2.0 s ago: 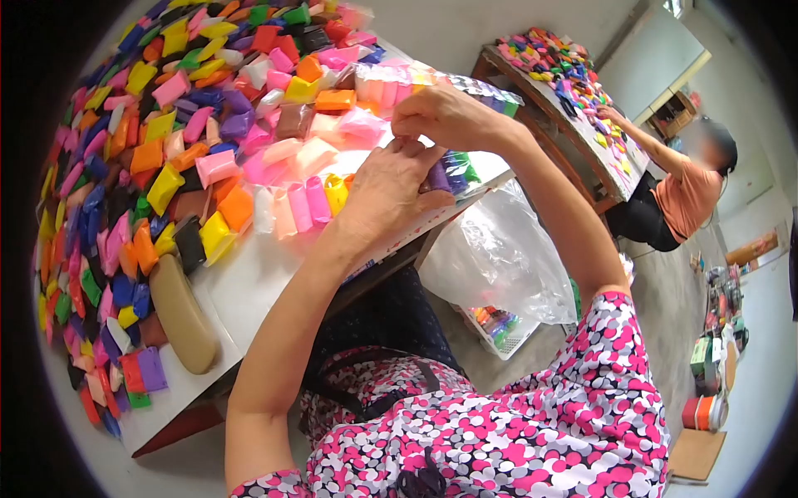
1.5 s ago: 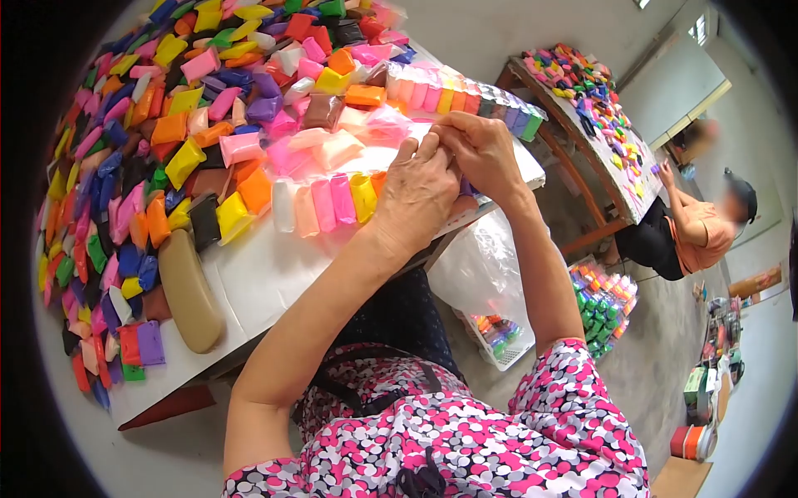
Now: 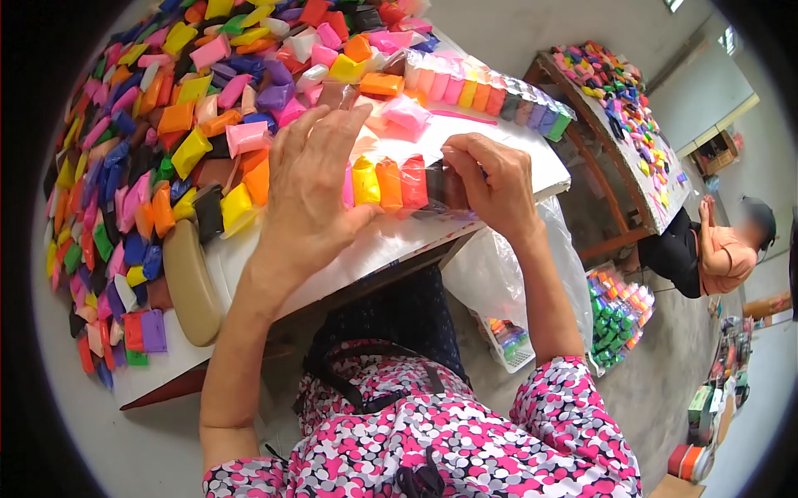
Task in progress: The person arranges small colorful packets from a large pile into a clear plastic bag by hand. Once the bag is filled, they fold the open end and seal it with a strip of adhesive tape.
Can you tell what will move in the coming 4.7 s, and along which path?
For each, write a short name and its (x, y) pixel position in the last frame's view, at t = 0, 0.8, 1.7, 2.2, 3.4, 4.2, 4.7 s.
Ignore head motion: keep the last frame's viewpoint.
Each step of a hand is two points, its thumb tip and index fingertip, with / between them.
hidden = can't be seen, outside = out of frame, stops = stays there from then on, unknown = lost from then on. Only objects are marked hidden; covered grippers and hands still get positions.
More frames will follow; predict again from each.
clear plastic bag of colorful packets: (394, 186) (397, 173) (392, 166) (391, 167) (396, 183) (405, 177) (394, 183)
left hand: (365, 198)/(369, 110) (442, 258)/(491, 222) (445, 224)/(476, 209) (453, 220)/(483, 201) (345, 208)/(351, 182) (324, 210)/(332, 165) (327, 205)/(332, 167)
right hand: (449, 153)/(452, 150) (454, 141)/(447, 134) (458, 167)/(454, 154) (465, 156)/(459, 151) (445, 196)/(445, 183) (455, 209)/(459, 177) (307, 122)/(316, 113)

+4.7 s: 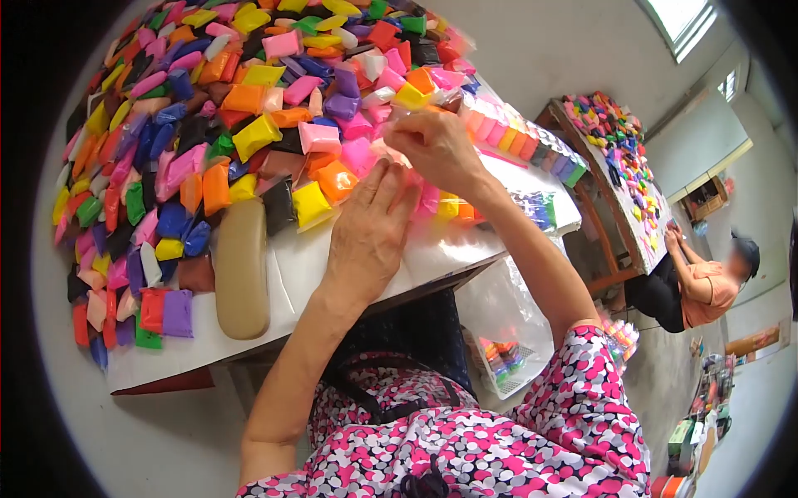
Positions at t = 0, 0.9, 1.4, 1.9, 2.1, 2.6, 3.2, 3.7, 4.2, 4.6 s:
clear plastic bag of colorful packets: (461, 207) (469, 210) (458, 216) (459, 193) (455, 196) (446, 199) (449, 211) (459, 213) (449, 208) (445, 203)
left hand: (402, 216)/(412, 183) (408, 218)/(421, 183) (411, 213)/(365, 164) (380, 204)/(360, 169) (369, 205)/(369, 178) (372, 213)/(374, 195) (359, 222)/(359, 207) (440, 237)/(460, 180) (406, 236)/(401, 166) (412, 230)/(413, 172)
right hand: (390, 138)/(394, 132) (383, 162)/(378, 158) (375, 172)/(367, 168) (361, 218)/(347, 198) (367, 226)/(357, 191) (470, 202)/(462, 178) (476, 231)/(468, 205) (466, 219)/(476, 177) (497, 220)/(528, 186) (440, 218)/(466, 166)

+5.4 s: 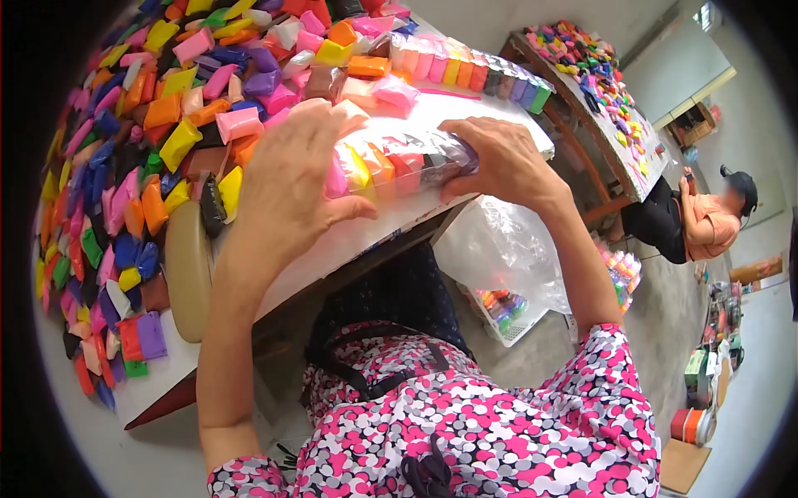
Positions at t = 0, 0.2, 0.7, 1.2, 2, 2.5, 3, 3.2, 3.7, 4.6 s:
clear plastic bag of colorful packets: (384, 168) (386, 172) (400, 164) (393, 171) (408, 165) (357, 178) (416, 188) (392, 186) (376, 185) (347, 191)
left hand: (353, 197)/(347, 114) (357, 211)/(354, 135) (412, 180)/(394, 157) (379, 190)/(386, 126) (424, 183)/(418, 146) (299, 229)/(279, 163) (347, 251)/(315, 206) (336, 226)/(309, 203) (314, 209)/(313, 204) (347, 226)/(313, 152)
right hand: (454, 193)/(444, 128) (457, 185)/(450, 125) (461, 187)/(443, 141) (490, 184)/(474, 121) (483, 173)/(473, 135) (481, 197)/(469, 114) (516, 124)/(506, 98) (457, 116)/(458, 113) (414, 137)/(410, 119) (431, 192)/(400, 110)

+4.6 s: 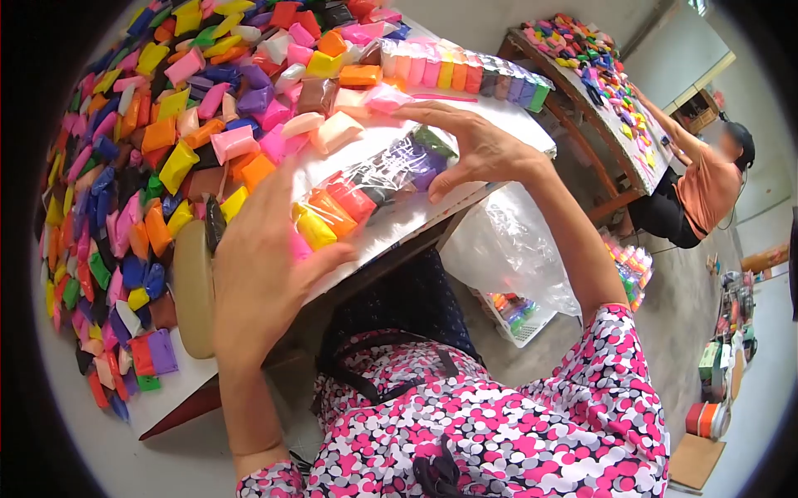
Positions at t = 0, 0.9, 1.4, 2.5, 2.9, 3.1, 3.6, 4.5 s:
clear plastic bag of colorful packets: (343, 207) (342, 198) (357, 191) (383, 188) (381, 202) (381, 200) (383, 200) (422, 189)
left hand: (344, 243)/(305, 171) (344, 231)/(323, 183) (333, 229)/(317, 163) (306, 254)/(271, 189) (287, 252)/(265, 203) (290, 251)/(267, 203) (284, 254)/(266, 201) (384, 285)/(372, 262)
right hand: (429, 202)/(393, 119) (417, 197)/(395, 143) (453, 204)/(480, 117) (481, 196)/(469, 138) (482, 212)/(466, 148) (471, 213)/(443, 141) (469, 204)/(454, 158) (476, 162)/(480, 139)

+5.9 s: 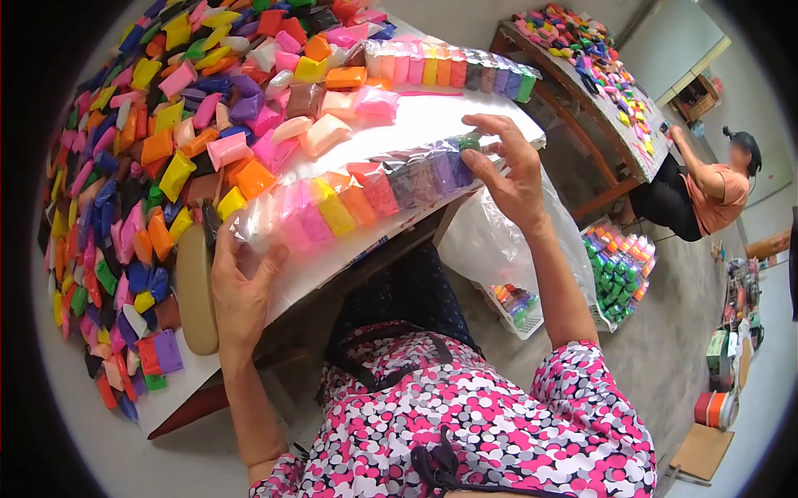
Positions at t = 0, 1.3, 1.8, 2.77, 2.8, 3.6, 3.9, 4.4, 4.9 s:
clear plastic bag of colorful packets: (364, 195) (305, 222) (343, 224) (342, 201) (341, 201) (349, 196) (340, 181) (345, 178) (372, 180)
left hand: (282, 246)/(249, 214) (238, 240)/(238, 230) (283, 244)/(250, 235) (329, 248)/(332, 207) (329, 248)/(332, 207) (327, 246)/(330, 207) (375, 223)/(377, 183) (390, 216)/(398, 191) (388, 202)/(375, 133)
right hand: (462, 161)/(468, 118) (284, 243)/(260, 212) (256, 193)/(268, 185) (339, 168)/(347, 151) (337, 167)/(344, 149) (360, 145)/(368, 139) (406, 175)/(407, 152) (395, 88)/(402, 86) (426, 130)/(415, 119)

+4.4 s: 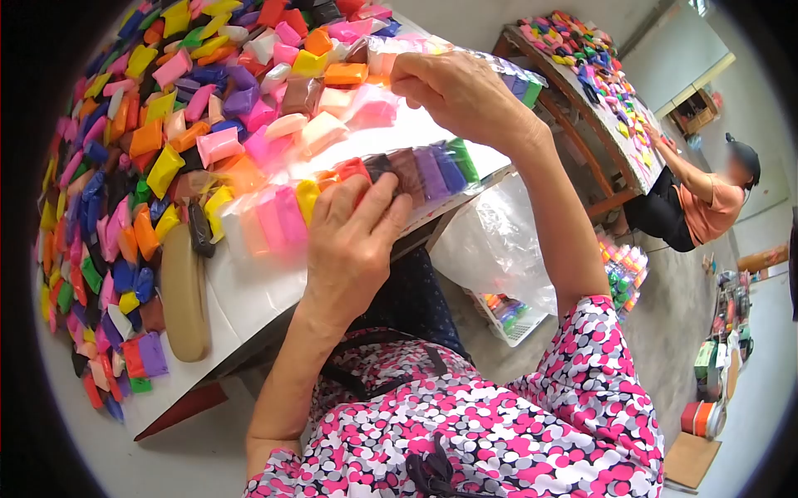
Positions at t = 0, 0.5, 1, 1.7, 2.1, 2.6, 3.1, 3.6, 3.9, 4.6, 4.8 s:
clear plastic bag of colorful packets: (343, 181) (372, 184) (356, 187) (334, 202) (338, 193) (348, 171) (347, 162) (307, 171) (302, 169) (299, 173) (296, 177)
left hand: (389, 224)/(399, 198) (387, 208)/(378, 134) (370, 225)/(358, 150) (318, 247)/(253, 175) (324, 230)/(249, 166) (316, 198)/(269, 127) (259, 161)/(271, 105) (248, 142)/(266, 121) (230, 131)/(283, 110) (213, 198)/(241, 161) (227, 191)/(259, 149)
right hand: (401, 87)/(409, 86) (432, 134)/(421, 121) (411, 145)/(387, 144) (396, 192)/(334, 167) (394, 185)/(356, 159) (411, 191)/(344, 147) (403, 175)/(348, 134) (335, 213)/(314, 156) (340, 203)/(327, 153) (362, 193)/(323, 152) (354, 206)/(314, 176)

